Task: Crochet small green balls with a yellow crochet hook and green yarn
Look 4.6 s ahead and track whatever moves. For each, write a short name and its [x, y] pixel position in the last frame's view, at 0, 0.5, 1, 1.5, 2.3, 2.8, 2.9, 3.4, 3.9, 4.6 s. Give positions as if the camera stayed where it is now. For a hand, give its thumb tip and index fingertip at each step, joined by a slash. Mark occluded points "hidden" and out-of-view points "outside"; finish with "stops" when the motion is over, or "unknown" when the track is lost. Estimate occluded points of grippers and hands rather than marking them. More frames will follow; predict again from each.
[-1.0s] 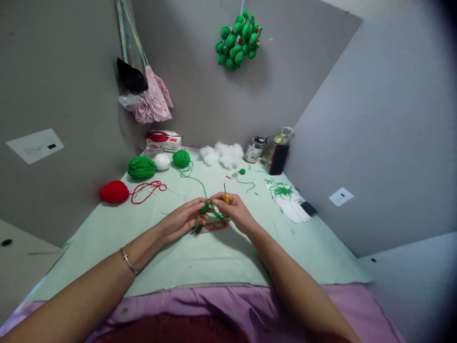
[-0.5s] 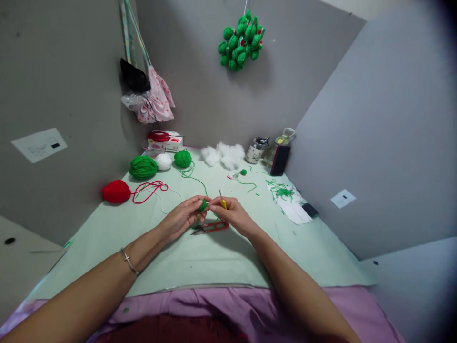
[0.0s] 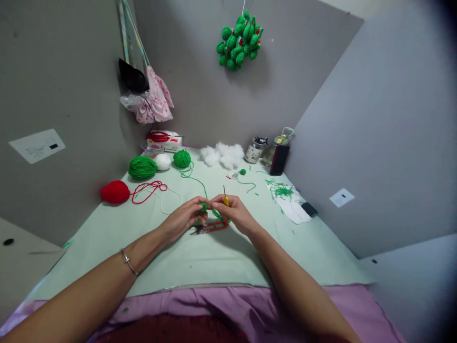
yellow crochet hook: [226, 201] [225, 203] [223, 207] [241, 191] [253, 188] [211, 205] [216, 202] [226, 195] [226, 198] [237, 190]
small green crocheted ball: [204, 207] [203, 207] [202, 203] [205, 204] [239, 178] stops
green yarn strand: [216, 214] [216, 214] [216, 214] [216, 214] [216, 214] [216, 214] [205, 199] [216, 209] [214, 208] [213, 202]
left hand: [206, 207]/[210, 205] [206, 204]/[209, 204] [209, 205]/[210, 201] [205, 197]/[209, 210] [198, 193]/[202, 201] [184, 183]/[202, 187] [184, 183]/[202, 187] [190, 185]/[202, 190] [200, 196]/[196, 196] [200, 187]/[202, 184]
right hand: [211, 202]/[211, 208] [210, 207]/[207, 210] [208, 212]/[204, 214] [227, 193]/[220, 196] [244, 186]/[246, 183] [200, 209]/[205, 212] [203, 205]/[207, 212] [212, 198]/[213, 201] [220, 202]/[223, 202] [223, 195]/[227, 192]

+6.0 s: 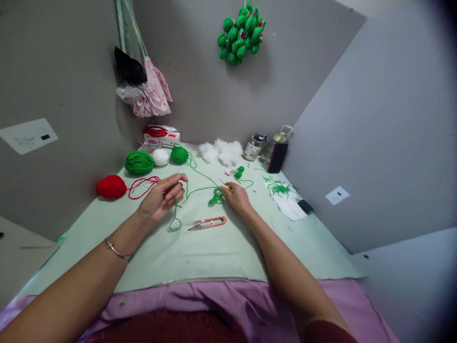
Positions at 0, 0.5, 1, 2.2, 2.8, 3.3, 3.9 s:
yellow crochet hook: [229, 188] [227, 185] [251, 177] [229, 188] [243, 181] [221, 192] [239, 182]
green yarn strand: [215, 195] [208, 197] [205, 181] [204, 187] stops
left hand: [182, 175]/[185, 179] [203, 194]/[202, 188] unknown
right hand: [222, 183]/[224, 184] [214, 188]/[215, 188] [242, 172]/[239, 174] [224, 189]/[221, 193] [231, 180]/[230, 187] [208, 195]/[209, 197] [229, 182]/[232, 183]

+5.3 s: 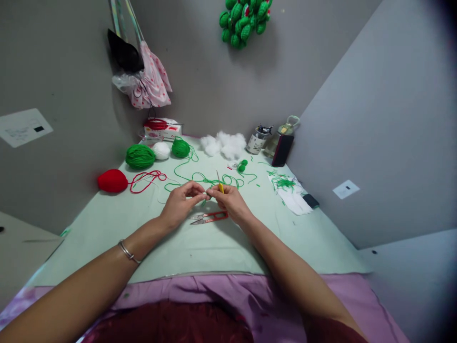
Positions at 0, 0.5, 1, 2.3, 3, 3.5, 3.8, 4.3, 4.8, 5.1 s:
yellow crochet hook: [221, 189] [224, 188] [224, 188] [222, 191] [236, 181] [235, 185] [231, 192] [224, 208] [222, 209] [228, 199]
left hand: [209, 195]/[204, 194] [210, 196]/[206, 197] [212, 195]/[208, 198] [209, 193]/[209, 200] [210, 196]/[208, 195] [207, 191]/[199, 186] [206, 191]/[199, 187] [205, 190]/[199, 185] [203, 190]/[200, 186] [203, 190]/[200, 189]
right hand: [206, 190]/[210, 196] [206, 190]/[212, 193] [207, 188]/[213, 192] [206, 195]/[212, 198] [228, 174]/[220, 191] [218, 187]/[221, 188] [216, 191]/[214, 192] [209, 201]/[202, 199] [211, 200]/[203, 195] [212, 195]/[209, 192]

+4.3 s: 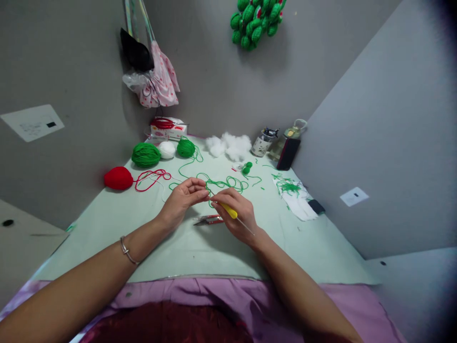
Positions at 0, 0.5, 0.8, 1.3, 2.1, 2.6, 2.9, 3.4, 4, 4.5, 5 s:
yellow crochet hook: [231, 211] [228, 212] [235, 202] [228, 188] [232, 212] [225, 220] [242, 192] [242, 184] [265, 208] [257, 214] [261, 221]
green yarn strand: [209, 192] [209, 193] [209, 193] [207, 191] [210, 194] [210, 192] [212, 196] [214, 199] [219, 211] [220, 216] [222, 220]
left hand: [211, 191]/[204, 186] [210, 191]/[206, 188] [210, 192]/[205, 190] [205, 187]/[199, 186] [210, 191]/[208, 188] [212, 194]/[210, 190] [214, 196]/[212, 191] [217, 199]/[215, 193] [224, 213]/[222, 203] [222, 219]/[221, 210] [228, 229]/[223, 212]
right hand: [215, 203]/[208, 200] [217, 203]/[210, 197] [219, 197]/[215, 194] [229, 186]/[225, 184] [221, 204]/[211, 200] [218, 205]/[204, 202] [229, 190]/[222, 194] [234, 183]/[228, 189] [244, 206]/[235, 208] [239, 210]/[230, 215] [239, 215]/[229, 217]

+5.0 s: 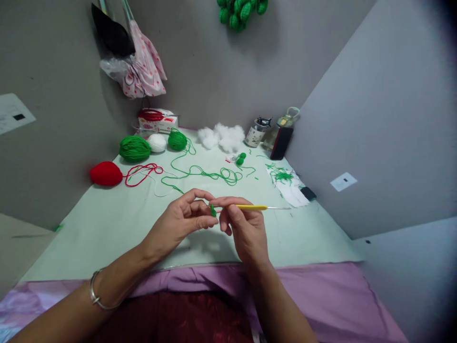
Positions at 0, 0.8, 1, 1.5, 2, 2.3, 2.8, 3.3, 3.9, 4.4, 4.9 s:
yellow crochet hook: [251, 208] [266, 215] [270, 218] [265, 221] [263, 223] [262, 225] [271, 225] [258, 224] [270, 217] [267, 215] [272, 238]
green yarn strand: [213, 210] [223, 218] [230, 215] [222, 211] [220, 213] [219, 212] [217, 213] [220, 214] stops
left hand: [218, 218]/[214, 202] [202, 177]/[215, 222] [219, 203]/[234, 206] [230, 221]/[228, 193] [229, 229]/[220, 187] [226, 216]/[219, 188] [224, 216]/[223, 193] [235, 222]/[227, 200] [225, 221]/[229, 202] [225, 220]/[227, 203] [227, 220]/[230, 206]
right hand: [229, 204]/[219, 206] [250, 210]/[239, 215] [252, 211]/[243, 216] [245, 214]/[236, 217] [241, 216]/[233, 218] [239, 216]/[231, 217] [247, 217]/[237, 217] [236, 216]/[228, 214] [252, 214]/[244, 217] [249, 214]/[238, 217] [241, 225]/[231, 220]

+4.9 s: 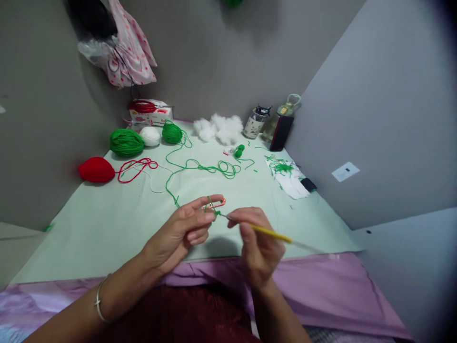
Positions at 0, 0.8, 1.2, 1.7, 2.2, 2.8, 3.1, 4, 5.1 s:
yellow crochet hook: [270, 233] [269, 212] [265, 212] [266, 216] [269, 223] [258, 240] [267, 217] [260, 218] [258, 218]
right hand: [238, 221]/[226, 216] [249, 209]/[238, 212] [245, 212]/[233, 213] [242, 213]/[232, 215] [241, 214]/[232, 210] [230, 225]/[219, 218] [242, 214]/[230, 214] [235, 213]/[226, 213] [234, 214]/[225, 214]

